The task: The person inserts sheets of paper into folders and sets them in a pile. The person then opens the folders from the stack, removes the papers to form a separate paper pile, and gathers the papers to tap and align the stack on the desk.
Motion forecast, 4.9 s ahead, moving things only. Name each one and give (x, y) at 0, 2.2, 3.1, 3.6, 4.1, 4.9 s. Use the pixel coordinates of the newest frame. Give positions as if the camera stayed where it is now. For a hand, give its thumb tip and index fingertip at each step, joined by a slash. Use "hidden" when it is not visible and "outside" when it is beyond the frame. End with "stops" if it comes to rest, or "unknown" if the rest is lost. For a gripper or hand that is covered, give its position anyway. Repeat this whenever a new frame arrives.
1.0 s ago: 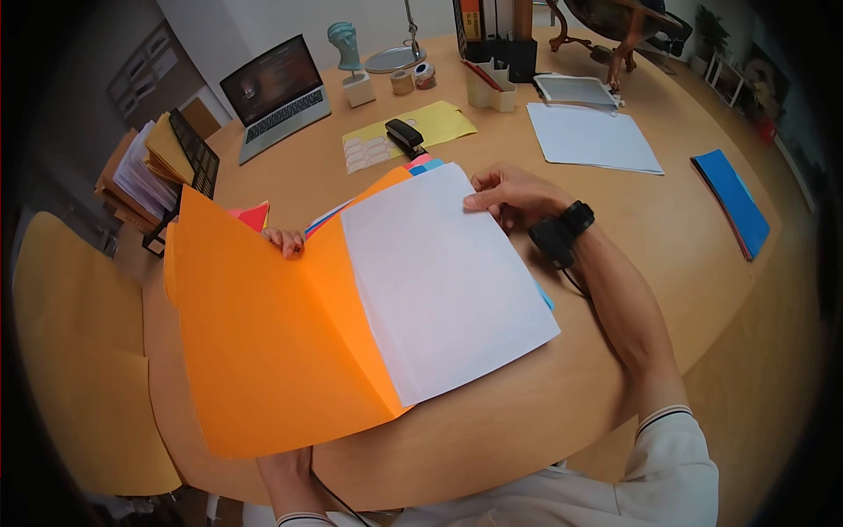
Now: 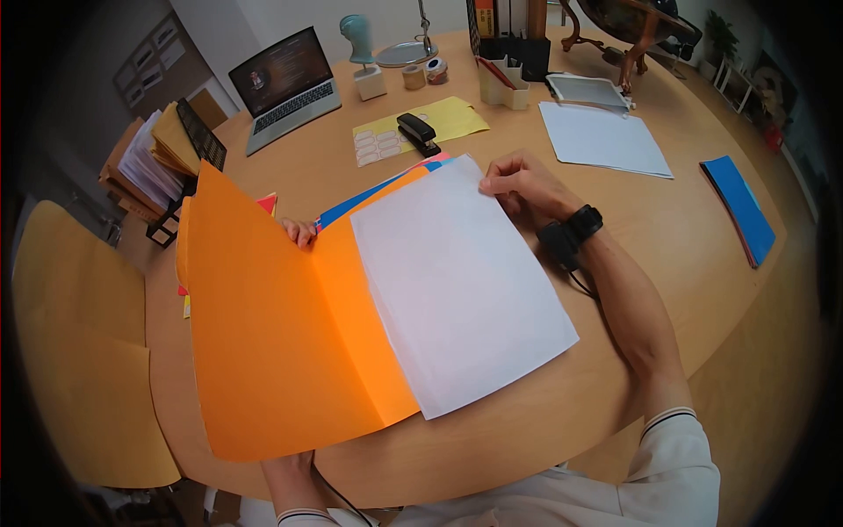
orange folder: (329, 316) (376, 303) (403, 294) (407, 283) (399, 281) (258, 161)
white paper sheets: (458, 283) (610, 138) (601, 141) stops
left hand: (270, 242)/(287, 236) (316, 221)/(338, 235) (312, 218)/(313, 213) (306, 213)/(302, 201) (308, 205)/(305, 192) (260, 206)/(264, 187)
right hand: (483, 183)/(494, 195) (648, 159)/(645, 162) (507, 153)/(513, 182) (476, 174)/(484, 190) (469, 203)/(476, 218) (493, 150)/(475, 175)

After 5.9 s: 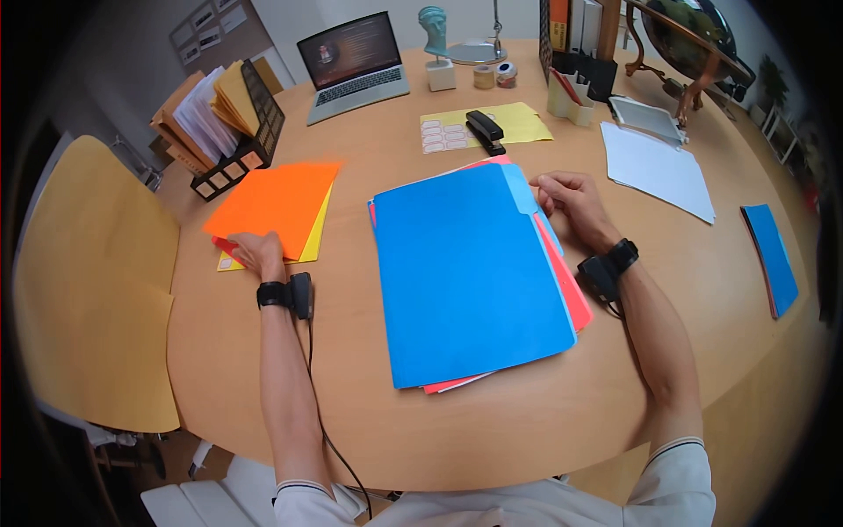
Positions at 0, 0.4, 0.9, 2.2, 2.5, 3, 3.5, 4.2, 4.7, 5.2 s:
blue folder: (468, 277) (468, 277) (477, 279) (479, 278) (479, 274) (477, 267) (487, 266) (386, 304) (391, 304) (394, 312)
white paper sheets: hidden hidden hidden hidden hidden hidden hidden (500, 266) (498, 247) (504, 236)
left hand: (268, 233)/(237, 227) (322, 185)/(302, 175) (404, 192)/(412, 193) (393, 184)/(413, 190) (393, 184)/(410, 189) (385, 181)/(402, 180) (355, 172)/(388, 170) (335, 209)/(350, 220) (318, 255)/(332, 266) (371, 136)/(384, 148)
right hand: (541, 180)/(532, 189) (538, 195)/(528, 190) (534, 202)/(518, 191) (524, 193)/(520, 186) (530, 172)/(505, 164) (511, 192)/(485, 160) (502, 225)/(477, 197) (518, 189)/(510, 169) (533, 196)/(556, 192) (542, 186)/(553, 188)

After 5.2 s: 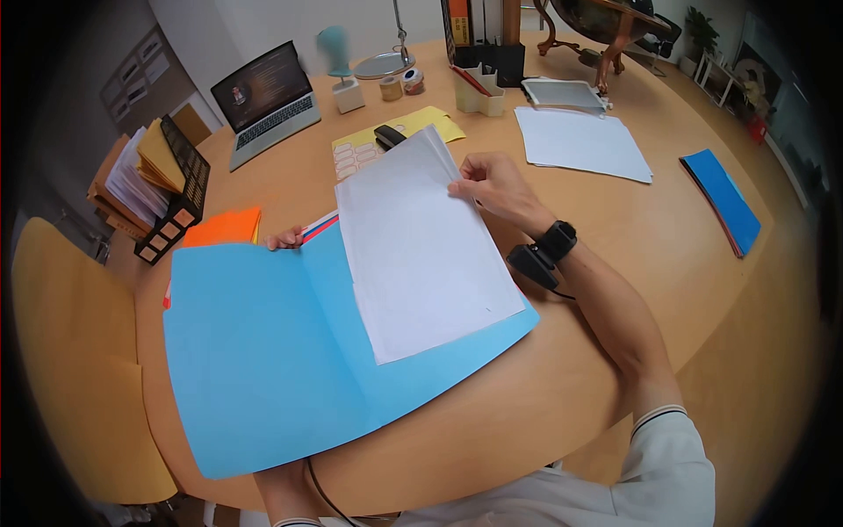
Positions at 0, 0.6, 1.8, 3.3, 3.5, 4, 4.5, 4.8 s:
blue folder: (336, 343) (335, 337) (336, 332) (411, 299) (416, 303) (363, 280) (325, 257) (226, 237)
white paper sheets: (424, 248) (435, 165) (582, 139) (569, 137) stops
left hand: (280, 176)/(293, 185) (259, 245)/(272, 256) (256, 246)/(270, 250) (301, 236)/(296, 250) (313, 256)/(299, 273) (260, 228)/(266, 234) (240, 236)/(244, 243) (172, 276)/(175, 274)
right hand: (452, 188)/(465, 188) (499, 133)/(503, 139) (622, 155)/(625, 150) (555, 138)/(557, 140) (552, 139)/(555, 141) stops

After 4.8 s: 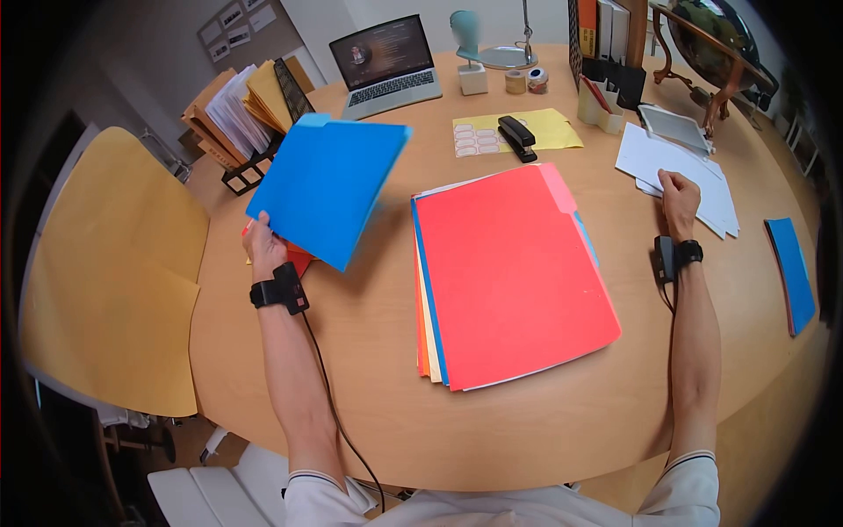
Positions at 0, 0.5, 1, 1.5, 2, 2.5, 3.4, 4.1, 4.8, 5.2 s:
blue folder: (329, 184) (304, 222) (311, 222) (369, 178) stops
red folder: (511, 277) (511, 277) (511, 277) (511, 277) (511, 277) (553, 272) (547, 262) (560, 260) (399, 301) (417, 299)
left hand: (263, 208)/(266, 208) (245, 244)/(248, 242) (242, 226)/(247, 226) (451, 220)/(441, 188) (463, 244)/(455, 196) (462, 241)/(452, 198) (459, 230)/(449, 193) (417, 186)/(426, 177) (320, 350)/(335, 351) (352, 279)/(374, 275)
right hand: (662, 169)/(660, 178) (662, 169)/(660, 177) (660, 172)/(660, 177) (659, 172)/(659, 178) (599, 183)/(593, 185) (558, 205)/(559, 197) (568, 198)/(548, 179) (539, 270)/(516, 224) (520, 286)/(510, 235) (523, 266)/(521, 212)

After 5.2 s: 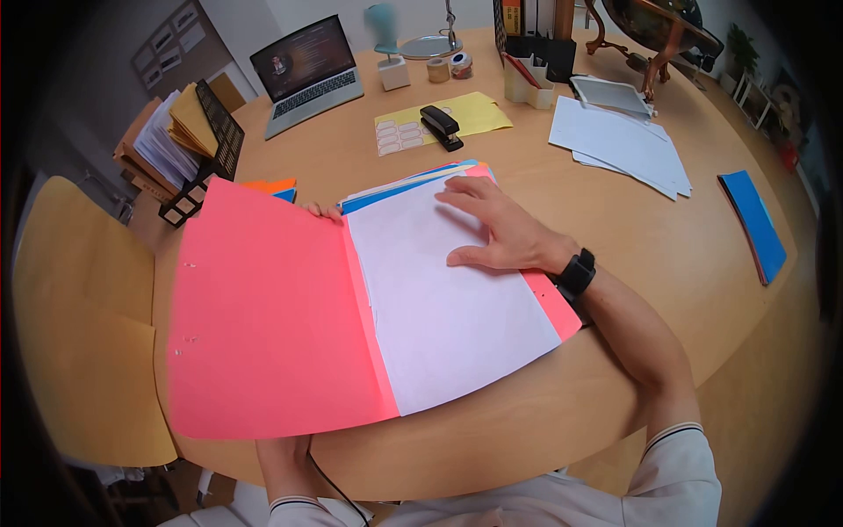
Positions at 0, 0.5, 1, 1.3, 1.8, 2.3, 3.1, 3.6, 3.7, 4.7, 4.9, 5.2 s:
red folder: (342, 316) (347, 316) (351, 320) (350, 321) (356, 323) (364, 321) stops
white paper sheets: (445, 296) (447, 292) (447, 293) (450, 290) (454, 267) (537, 145) (614, 137) stops
left hand: (285, 301)/(306, 293) (284, 227)/(313, 215) (287, 236)/(314, 222) (286, 249)/(311, 235) (288, 268)/(309, 253) (280, 271)/(299, 257) (286, 308)/(299, 294) (283, 323)/(293, 310) (282, 326)/(292, 312) (270, 345)/(274, 334) (269, 349)/(273, 339) (270, 351)/(273, 342)
right hand: (455, 262)/(446, 205) (464, 221)/(484, 184) (465, 229)/(484, 186) (462, 231)/(473, 196) (477, 205)/(498, 205) (602, 131)/(599, 147) (679, 168)/(665, 170) (667, 160)/(651, 166) (663, 155)/(649, 164) (594, 128)/(598, 157) (526, 162)/(536, 182) (492, 198)/(513, 209)

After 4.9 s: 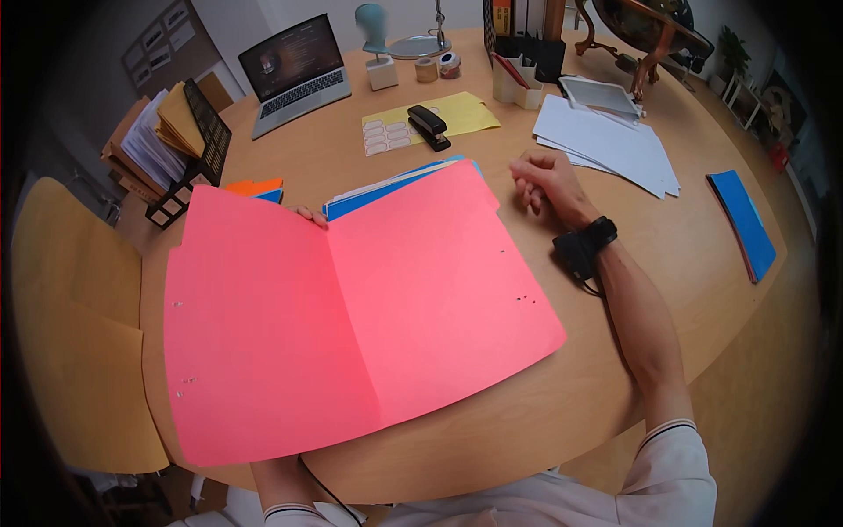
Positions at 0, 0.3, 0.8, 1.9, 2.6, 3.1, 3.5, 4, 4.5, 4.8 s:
red folder: (353, 320) (352, 321) (438, 293) (451, 304) (450, 312) (465, 261) (413, 213) (266, 186) (231, 231) (236, 229)
left hand: (257, 352)/(261, 341) (258, 354)/(261, 345) (321, 207)/(322, 209) (323, 207)/(338, 219) (325, 207)/(338, 222) (313, 202)/(334, 209) (335, 212)/(343, 224) (226, 230)/(246, 226) (197, 261)/(195, 264) (207, 254)/(192, 255)
right hand: (514, 162)/(524, 182) (480, 198)/(500, 209) (491, 172)/(502, 205) (492, 211)/(513, 218) (474, 234)/(496, 215) (497, 168)/(510, 178) (494, 161)/(489, 167) (496, 167)/(489, 166) (491, 174)/(482, 174) (490, 176)/(484, 167)

